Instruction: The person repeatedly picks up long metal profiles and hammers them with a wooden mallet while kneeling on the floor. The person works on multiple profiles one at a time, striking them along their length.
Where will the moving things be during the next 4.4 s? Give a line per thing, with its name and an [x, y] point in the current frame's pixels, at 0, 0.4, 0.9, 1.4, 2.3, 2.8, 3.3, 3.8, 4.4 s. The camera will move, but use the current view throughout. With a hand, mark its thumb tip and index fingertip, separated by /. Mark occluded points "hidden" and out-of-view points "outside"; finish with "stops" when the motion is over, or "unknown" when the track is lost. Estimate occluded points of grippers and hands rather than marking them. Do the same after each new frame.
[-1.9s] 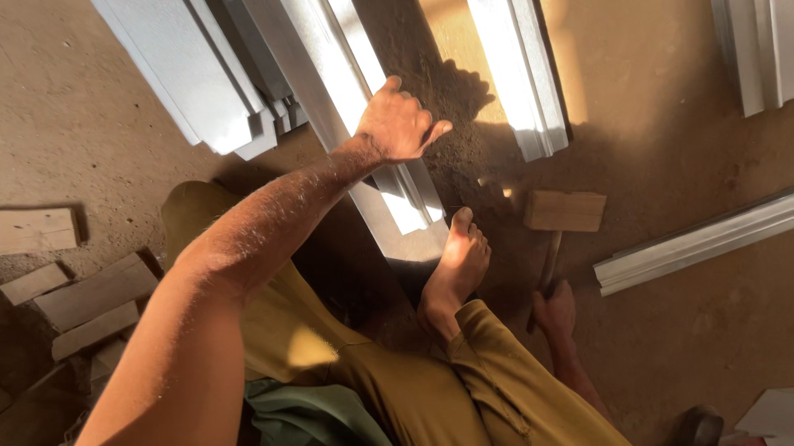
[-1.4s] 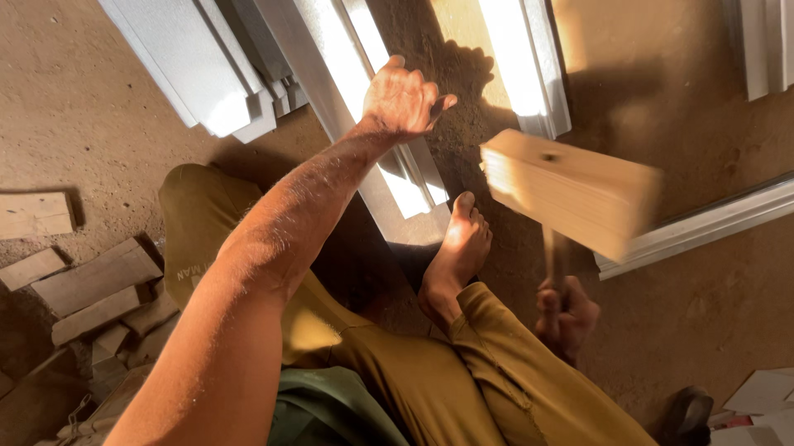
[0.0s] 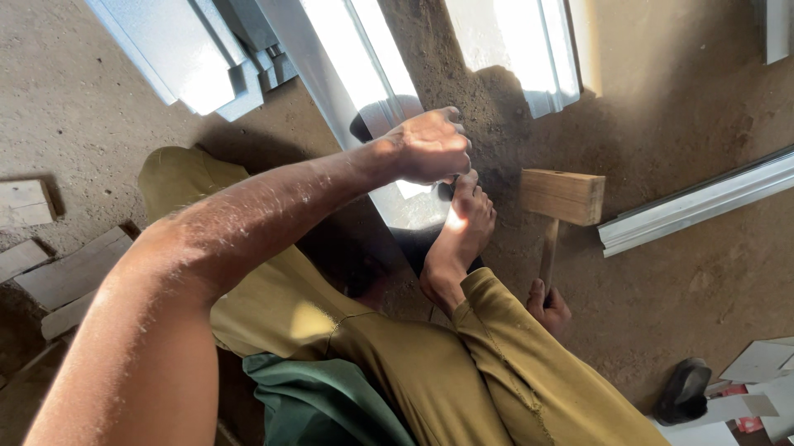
wooden mallet: [558, 211] [563, 210] [646, 304] [516, 184] [609, 140] outside hidden hidden outside
long ribbed metal profile: [366, 56] [359, 47] [351, 35] [349, 26] outside outside outside outside outside
left hand: [441, 177]/[445, 174] [454, 127]/[437, 121] [450, 83]/[418, 71] [452, 78]/[417, 66] [459, 76]/[419, 76] outside outside outside outside
right hand: [537, 281]/[530, 296] [536, 277]/[531, 296] [569, 299]/[555, 278] [552, 249]/[546, 259] [560, 227]/[542, 240] [533, 55]/[514, 80] outside outside outside

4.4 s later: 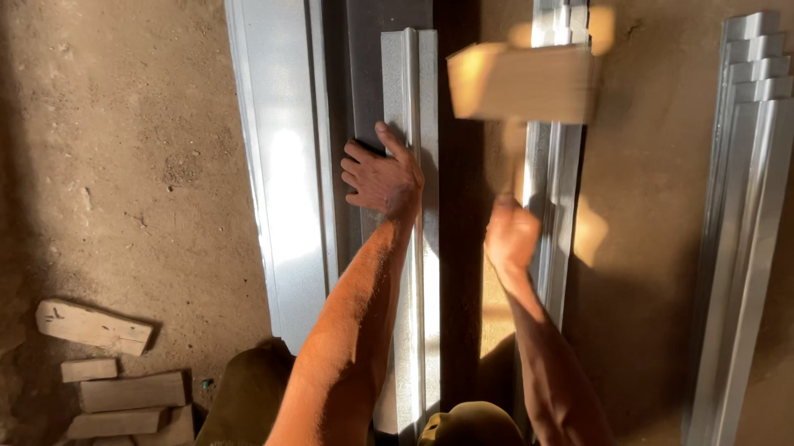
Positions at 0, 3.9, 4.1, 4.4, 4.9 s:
wooden mallet: [519, 102] outside outside outside outside
long ribbed metal profile: [413, 229] hidden hidden hidden [417, 354]
right hand: [519, 212]/[509, 221] outside outside outside outside

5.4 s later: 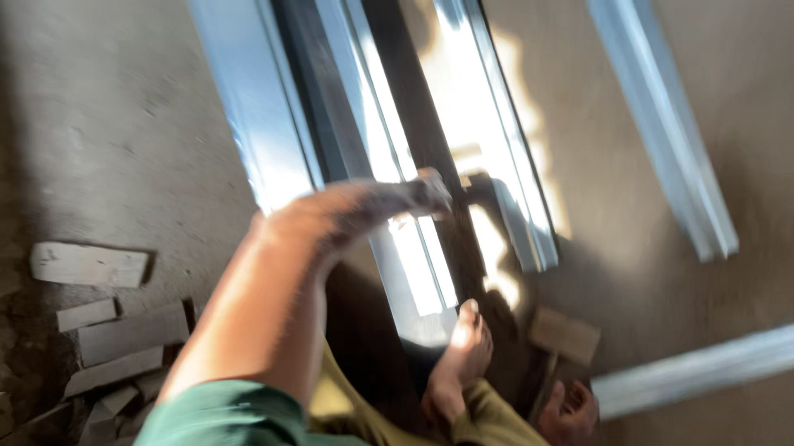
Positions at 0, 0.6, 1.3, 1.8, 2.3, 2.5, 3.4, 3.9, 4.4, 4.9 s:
wooden mallet: [561, 344] [561, 344] [561, 344] [561, 344] [561, 344] [563, 340] [705, 439] [599, 292] [483, 56] outside
long ribbed metal profile: [385, 136] outside [368, 113] [382, 125] [390, 162] [390, 173] [395, 184] [390, 173] [371, 104] [363, 71]
left hand: [410, 209]/[421, 204] outside [398, 84]/[333, 53] [388, 99]/[351, 61] [458, 227]/[428, 221] [461, 231]/[426, 232] [465, 225]/[434, 230] [466, 228]/[433, 231] outside/[294, 19] outside/[302, 29]
right hand: [556, 375]/[578, 377] [428, 224]/[462, 191] [416, 277]/[444, 247] [422, 286]/[451, 270] [532, 367]/[562, 370] [542, 399]/[549, 404] [571, 403]/[558, 413] [557, 366]/[547, 374] [491, 167]/[485, 175] outside

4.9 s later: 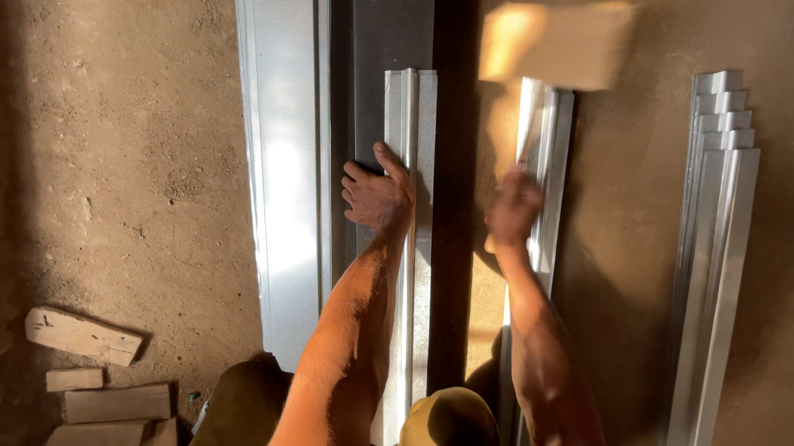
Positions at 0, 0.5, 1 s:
wooden mallet: [552, 64] [665, 195] [683, 261]
long ribbed metal profile: [408, 254] [407, 242] [408, 230]
right hand: [518, 165]/[500, 194] [532, 230]/[508, 227] [558, 296]/[537, 290]

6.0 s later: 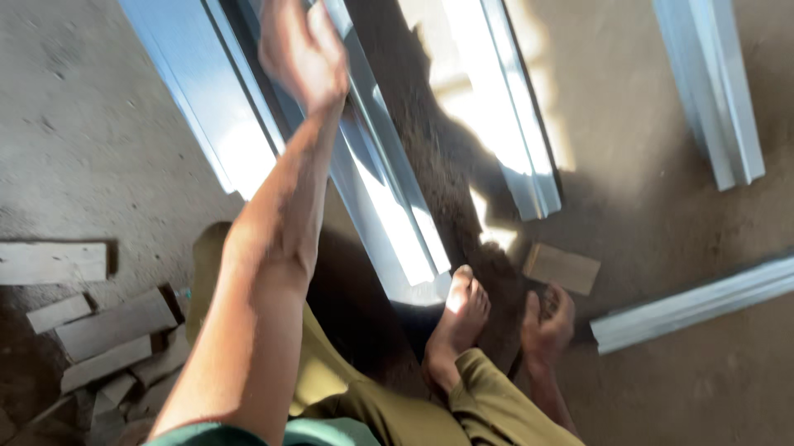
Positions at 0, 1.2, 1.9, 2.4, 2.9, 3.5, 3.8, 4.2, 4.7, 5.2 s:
long ribbed metal profile: [366, 124] outside outside [483, 16] stops
long ribbed metal profile: [713, 56] [713, 56] [713, 56] [713, 56] outside [522, 48] [415, 27] [336, 70] [353, 78] [367, 115]
left hand: [301, 10]/outside [323, 43]/[262, 55] [322, 46]/[261, 57] [320, 42]/[258, 52] [320, 43]/[263, 52] [551, 16]/[527, 27] [436, 62]/[418, 50] [379, 48]/[279, 5] [361, 50]/[311, 7] [443, 176]/[419, 162]
right hand: [526, 293]/[543, 285] [525, 170]/[531, 145] [510, 178]/[543, 144] [748, 170]/[749, 193] [755, 190]/[736, 189] [450, 238]/[462, 225] [407, 269]/[436, 215] [408, 259]/[433, 212] [420, 272]/[444, 243] [511, 315]/[547, 317]

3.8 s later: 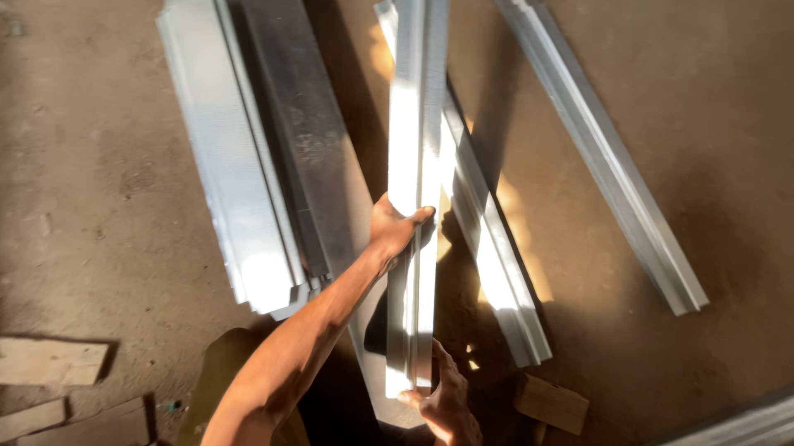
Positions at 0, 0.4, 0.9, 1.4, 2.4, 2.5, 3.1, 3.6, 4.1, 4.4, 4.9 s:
wooden mallet: [550, 410] [550, 410] [550, 410] [550, 410] [587, 416] outside [579, 401] [502, 232] outside outside outside
long ribbed metal profile: [416, 186] [354, 208] [365, 210] [371, 238] [382, 265] [386, 265] [383, 263] [371, 214] [361, 197] [359, 196] [358, 188]
left hand: [431, 210]/[417, 199] [386, 195]/[312, 162] [372, 195]/[337, 166] [435, 299]/[415, 285] [451, 310]/[416, 315] [451, 309]/[417, 317] [452, 313]/[418, 317] [302, 88]/[271, 107] [298, 89]/[282, 122] [295, 98]/[283, 128] [294, 96]/[283, 124]
right hand: [399, 392]/[429, 335] [401, 380]/[426, 332] [413, 395]/[436, 365] outside outside outside outside [493, 305]/[483, 317] [417, 26]/[409, 64] [409, 38]/[401, 77] [420, 88]/[415, 119]

